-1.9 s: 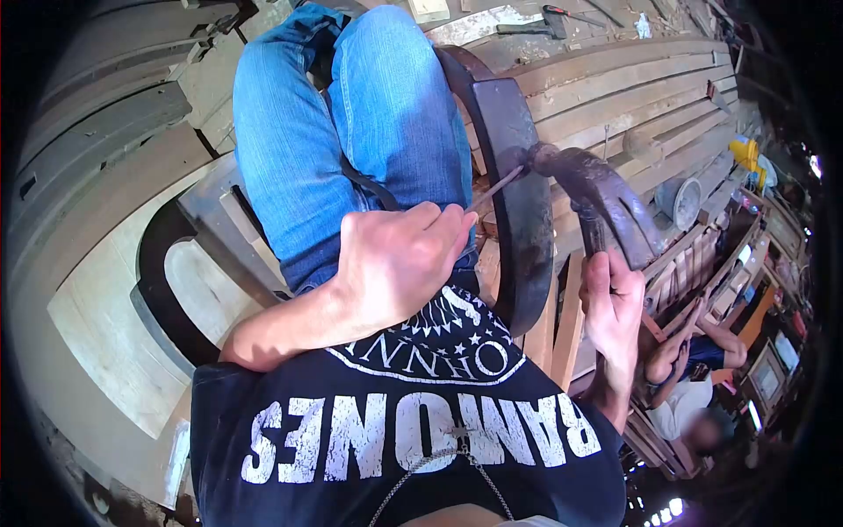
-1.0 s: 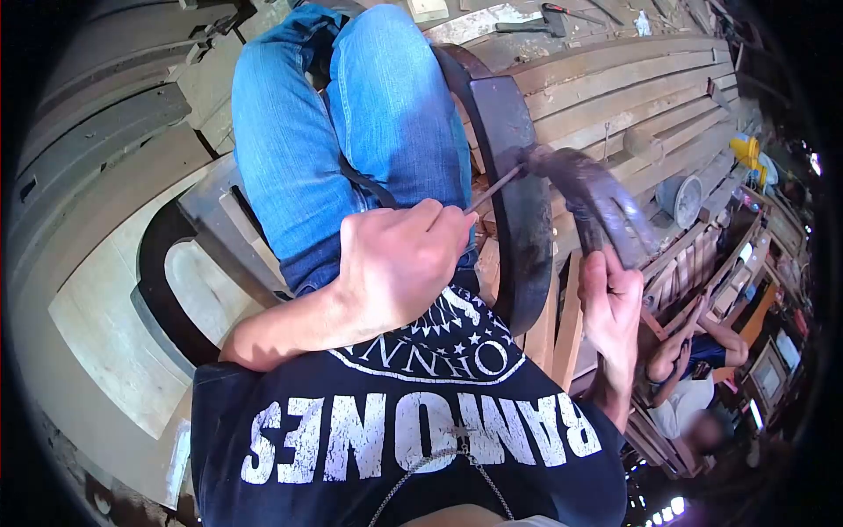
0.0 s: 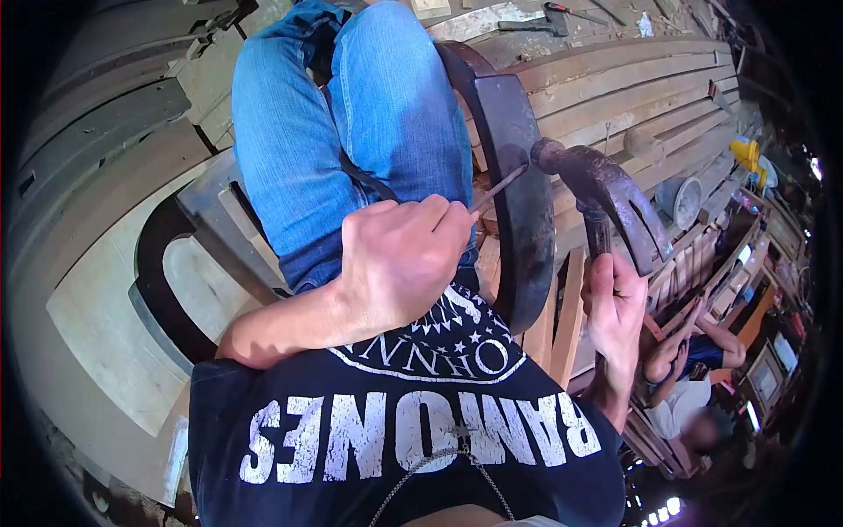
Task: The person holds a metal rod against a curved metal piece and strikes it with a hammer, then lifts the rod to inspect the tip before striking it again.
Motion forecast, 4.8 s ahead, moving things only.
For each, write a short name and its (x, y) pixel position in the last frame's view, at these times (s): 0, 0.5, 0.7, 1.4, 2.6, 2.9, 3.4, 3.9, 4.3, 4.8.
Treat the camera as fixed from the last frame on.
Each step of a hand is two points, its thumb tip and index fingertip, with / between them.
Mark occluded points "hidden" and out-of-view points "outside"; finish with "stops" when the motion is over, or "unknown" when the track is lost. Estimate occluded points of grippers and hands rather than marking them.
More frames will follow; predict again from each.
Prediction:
claw hammer: (597, 225) (596, 229) (596, 231) (592, 235) (643, 164) (787, 124) hidden hidden hidden hidden
thin pointed metal rod: (474, 207) (475, 207) (475, 207) (476, 206) (432, 194) (312, 201) (79, 350) (63, 336) (54, 354) (56, 403)
left hand: (462, 225)/(454, 220) (463, 224)/(454, 221) (462, 223)/(456, 218) (459, 219)/(452, 223) (413, 210)/(383, 202) (307, 210)/(252, 220) (154, 315)/(112, 312) (116, 331)/(108, 304) (74, 377)/(96, 344) (66, 392)/(26, 304)
right hand: (589, 262)/(584, 270) (588, 261)/(584, 269) (588, 259)/(584, 262) (587, 263)/(584, 262) (614, 216)/(589, 241) (566, 191)/(547, 103) unknown

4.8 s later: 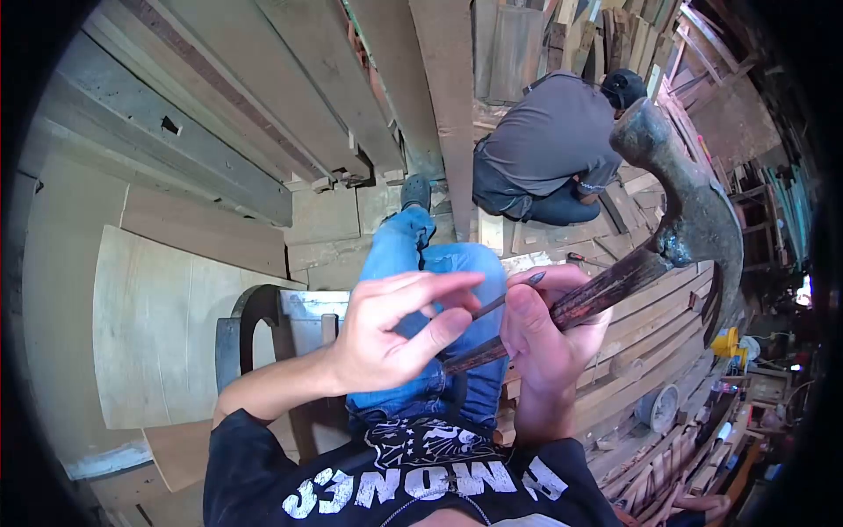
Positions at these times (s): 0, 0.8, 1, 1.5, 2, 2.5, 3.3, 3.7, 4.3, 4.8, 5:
claw hammer: (643, 263) (563, 238) (563, 236) (560, 228) (557, 228) (552, 231) (549, 231) (542, 232) (542, 236) (554, 242) (555, 251)
thin pointed metal rod: (487, 308) (448, 316) (449, 317) (454, 322) (451, 322) (450, 324) (445, 340) (442, 340) (440, 340) (432, 338) (431, 344)
left hand: (467, 312)/(478, 277) (454, 359)/(459, 269) (454, 352)/(459, 270) (458, 353)/(462, 266) (453, 353)/(458, 271) (455, 356)/(454, 268) (436, 312)/(441, 273) (435, 317)/(439, 284) (434, 314)/(436, 294) (418, 302)/(428, 285) (419, 302)/(431, 285)
right hand: (509, 293)/(520, 283) (445, 301)/(461, 289) (454, 300)/(464, 287) (448, 297)/(467, 292) (447, 297)/(464, 289) (450, 299)/(461, 293) (446, 305)/(460, 302) (441, 310)/(458, 306) (432, 310)/(454, 311) (434, 315)/(451, 299) (432, 318)/(447, 298)

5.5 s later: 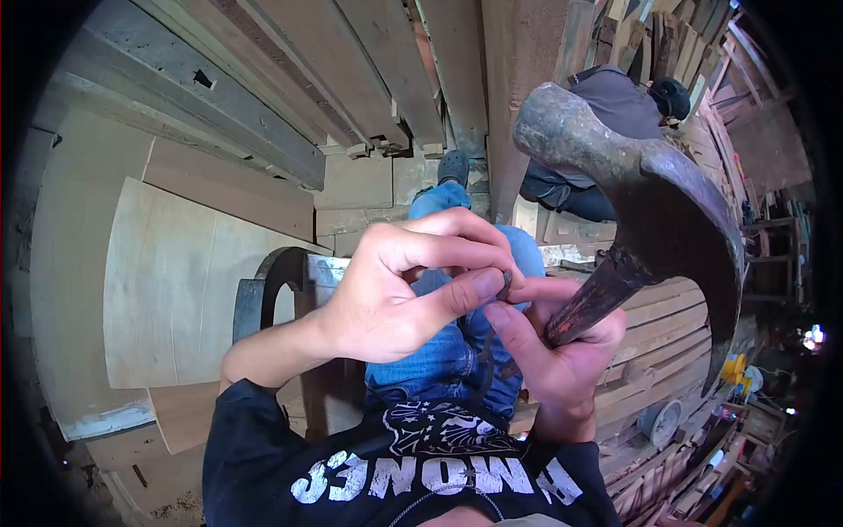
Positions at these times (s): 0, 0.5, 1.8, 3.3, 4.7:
claw hammer: (623, 270) (626, 259) (622, 245) (632, 310) (605, 397)
thin pointed metal rod: (490, 336) (486, 335) (484, 334) (504, 270) (570, 345)
left hand: (493, 290)/(511, 277) (495, 291)/(511, 278) (496, 295)/(513, 286) (509, 271)/(520, 262) (543, 356)/(569, 344)
right hand: (491, 307)/(507, 292) (492, 304)/(510, 290) (491, 312)/(510, 294) (597, 329)/(588, 331) (593, 412)/(595, 409)

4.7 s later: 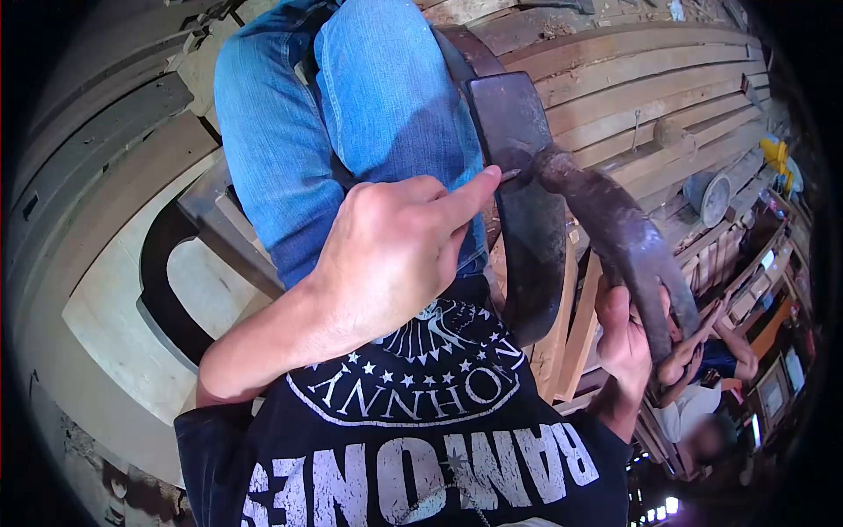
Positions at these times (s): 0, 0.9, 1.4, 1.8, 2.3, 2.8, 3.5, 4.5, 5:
right hand: (591, 298)/(596, 286) (591, 298)/(605, 283) (596, 289)/(605, 267) (598, 286)/(601, 266) (601, 292)/(605, 270) (608, 286)/(612, 251) (604, 295)/(605, 268) (592, 306)/(605, 271) (604, 297)/(608, 265)

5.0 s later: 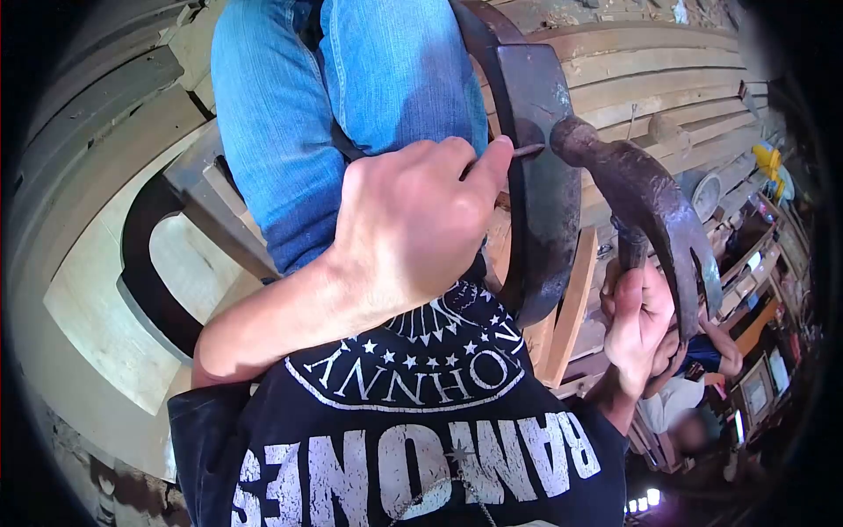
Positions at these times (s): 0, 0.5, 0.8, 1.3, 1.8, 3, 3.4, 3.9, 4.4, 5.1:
claw hammer: (632, 241) (634, 240) (632, 240) (631, 236) (627, 234) (626, 239) (631, 242) (678, 232) (641, 120) (624, 109)
thin pointed metal rod: (515, 153) (516, 153) (516, 153) (515, 152) (513, 154) (516, 154) (517, 155) (536, 187) (528, 234) (585, 282)
left hand: (462, 181)/(499, 146) (468, 174)/(499, 149) (470, 175)/(495, 154) (469, 174)/(494, 155) (473, 172)/(490, 155) (470, 175)/(494, 154) (470, 173)/(495, 154) (482, 197)/(522, 174) (456, 234)/(513, 210) (517, 272)/(579, 272)
right hand: (613, 273)/(615, 243) (615, 274)/(611, 238) (596, 288)/(604, 258) (623, 268)/(604, 264) (599, 277)/(609, 245) (609, 278)/(608, 237) (627, 278)/(620, 285) (666, 274)/(619, 282) (573, 163)/(543, 181) (581, 143)/(560, 177)

